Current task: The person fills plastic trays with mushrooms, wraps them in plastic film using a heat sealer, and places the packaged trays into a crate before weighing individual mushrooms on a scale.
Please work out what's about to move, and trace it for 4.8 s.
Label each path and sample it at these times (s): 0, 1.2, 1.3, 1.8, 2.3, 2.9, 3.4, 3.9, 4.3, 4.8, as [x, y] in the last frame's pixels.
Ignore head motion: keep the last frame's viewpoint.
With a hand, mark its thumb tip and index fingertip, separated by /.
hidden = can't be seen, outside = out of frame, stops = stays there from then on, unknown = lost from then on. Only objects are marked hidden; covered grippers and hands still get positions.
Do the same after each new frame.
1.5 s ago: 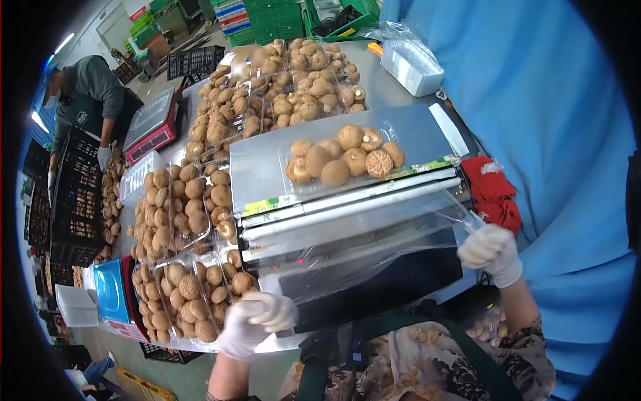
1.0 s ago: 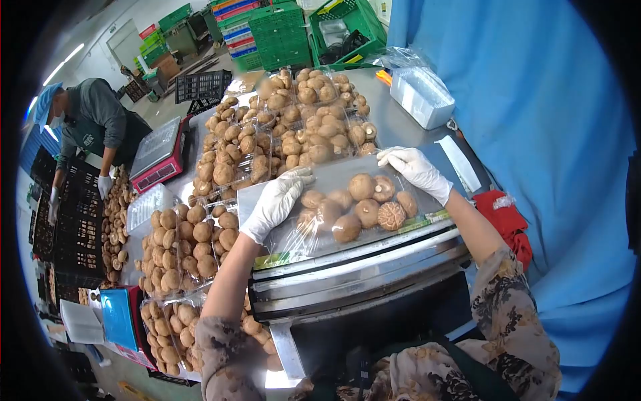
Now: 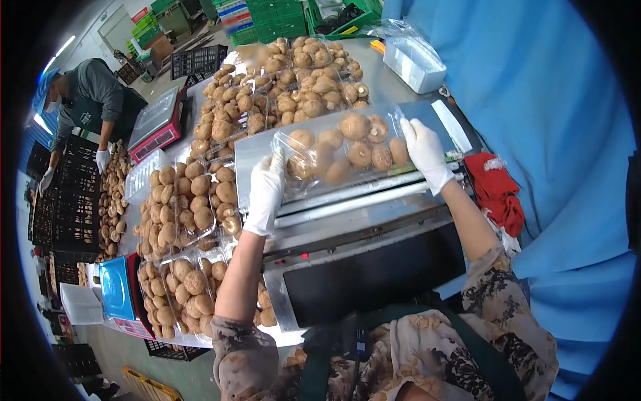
clear plastic tray of mushrooms: [340, 150] [373, 268] [377, 279] [402, 334] [430, 357] [488, 369] [467, 368] [484, 378] hidden hidden
clear plastic wrap film: [346, 170] [366, 233] [357, 206] stops
left hand: [277, 149]/[286, 162] [314, 269]/[319, 269] [318, 278]/[328, 276] [367, 291]/[385, 290] [435, 333]/[439, 330] [491, 366]/[506, 353] unknown
right hand: [404, 122]/[409, 131] [421, 238]/[420, 235] [426, 260]/[417, 255] [481, 314]/[461, 308] [479, 351]/[476, 340] [499, 379]/[494, 372] [479, 376]/[474, 371] [490, 380]/[496, 374] [411, 318]/[403, 312] [179, 156]/[181, 156]

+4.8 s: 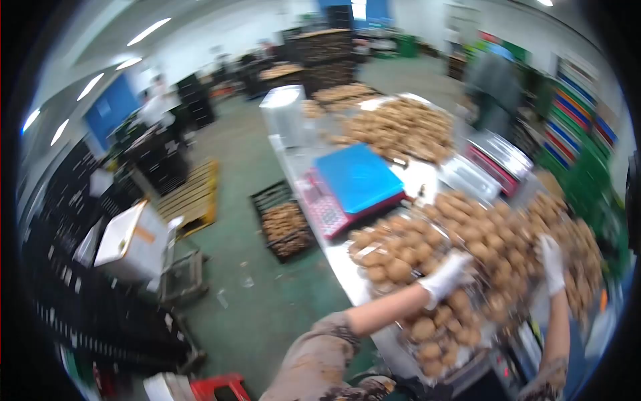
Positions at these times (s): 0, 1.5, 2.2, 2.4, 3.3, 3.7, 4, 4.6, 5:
clear plastic tray of mushrooms: [498, 246] [559, 331] [562, 348] stops
clear plastic wrap film: [524, 376] [524, 376] [524, 376] [537, 373] [590, 335] [544, 346] [558, 339] [548, 387] [549, 392]
left hand: [469, 256]/[472, 259] [550, 315]/[550, 312] [554, 326]/[552, 321] [541, 329]/[539, 322] [606, 270]/[608, 273] [573, 313]/[567, 314] [584, 300]/[579, 301] [583, 358]/[567, 355] unknown
right hand: [541, 238]/[537, 236] [574, 355]/[571, 357] [566, 379]/[565, 380] unknown

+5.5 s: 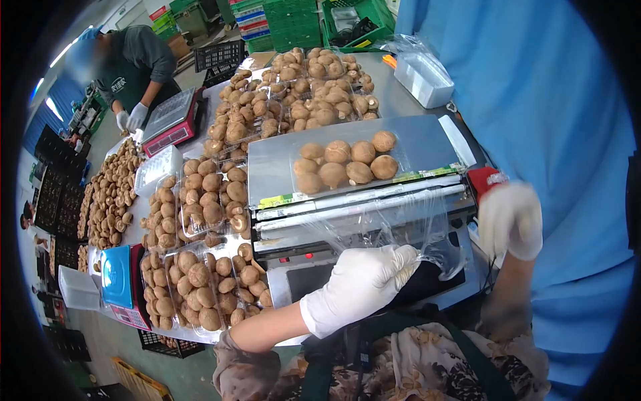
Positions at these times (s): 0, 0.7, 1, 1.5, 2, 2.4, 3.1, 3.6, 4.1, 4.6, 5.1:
clear plastic wrap film: [391, 226] [378, 224] [375, 224] [376, 225] [397, 227] [379, 258] [381, 266] [339, 125] [344, 168] [348, 171] [349, 176]
left hand: [414, 266]/[408, 261] [411, 263]/[411, 252] [410, 263]/[412, 250] [407, 260]/[414, 248] [404, 268]/[416, 252] [310, 279]/[306, 266] [297, 298]/[306, 304] [256, 101]/[281, 103] [315, 134]/[309, 139] [311, 125]/[304, 142] [286, 157]/[291, 168]
right hand: [491, 226]/[486, 241] [332, 183]/[328, 165] [332, 184]/[324, 169] [351, 168]/[351, 149] [431, 235]/[420, 266] [462, 266]/[472, 285] [480, 272]/[488, 292] [441, 87]/[409, 78] [373, 120]/[368, 128] [370, 119]/[381, 131] [409, 144]/[412, 151]

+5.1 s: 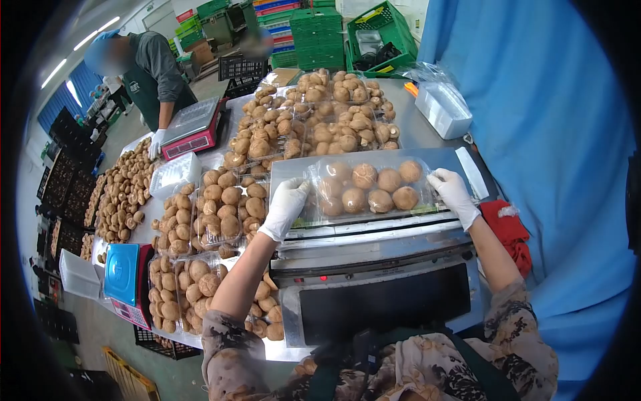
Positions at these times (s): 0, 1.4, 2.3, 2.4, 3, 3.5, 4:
clear plastic tray of mushrooms: [369, 187] [384, 302] [379, 296] [382, 305] [411, 342] [410, 364] [409, 390]
clear plastic wrap film: [369, 204] [383, 266] [371, 248] stops
left hand: [309, 180]/[314, 192] [329, 290]/[331, 288] [325, 290]/[322, 291] [336, 304]/[336, 300] [379, 322]/[384, 315] [358, 320]/[374, 311] [384, 365]/[396, 359]
right hand: [428, 176]/[430, 183] [453, 278]/[450, 282] [437, 265]/[439, 266] [433, 274]/[433, 270] [484, 303]/[470, 301] [473, 319]/[458, 329] [471, 373]/[449, 367]

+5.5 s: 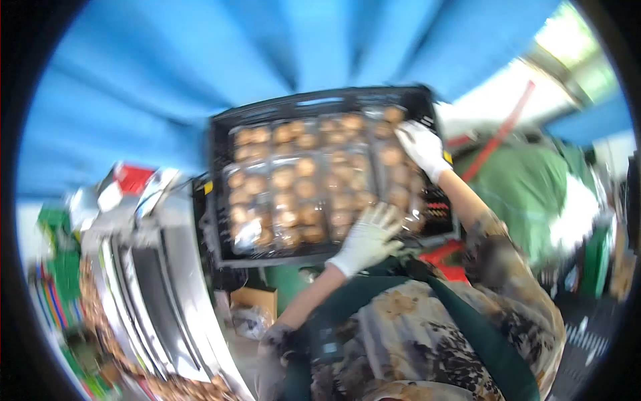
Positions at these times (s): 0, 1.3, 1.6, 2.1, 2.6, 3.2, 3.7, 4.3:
clear plastic tray of mushrooms: [98, 311] [98, 311] [102, 299] [102, 300] [100, 303] [104, 311] [113, 316] [107, 326]
left hand: [399, 244]/[403, 219] [106, 332]/[111, 331] [114, 315]/[117, 315] [106, 313]/[109, 312] [102, 317]/[104, 315] [104, 325]/[106, 319] [104, 349]/[107, 344] [120, 347]/[117, 346]
right hand: [402, 134]/[403, 129] [82, 293]/[85, 287] [91, 285]/[92, 278] [94, 281]/[94, 274] [92, 282]/[93, 277] [93, 306]/[95, 303] [104, 320]/[105, 318] [97, 310]/[92, 304]

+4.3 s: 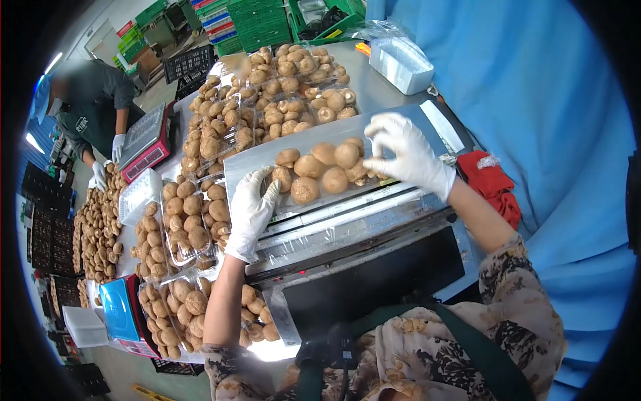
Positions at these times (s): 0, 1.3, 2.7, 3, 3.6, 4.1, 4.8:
clear plastic tray of mushrooms: [329, 169] [329, 171] [329, 171] [329, 171] [329, 166] [325, 170] [363, 281]
clear plastic wrap film: [346, 229] [346, 229] [353, 241] [343, 236] [329, 175] [330, 185] [356, 246]
left hand: [277, 184]/[270, 171] [256, 185]/[250, 181] [256, 286]/[267, 288] [178, 274]/[193, 282] [275, 147]/[285, 154] [257, 182]/[265, 191] [297, 294]/[309, 298]
right hand: [371, 162]/[386, 155] [453, 249]/[456, 252] [458, 216]/[462, 232] [492, 191]/[498, 194] [371, 121]/[364, 129] [393, 134]/[396, 141] [435, 248]/[433, 256]

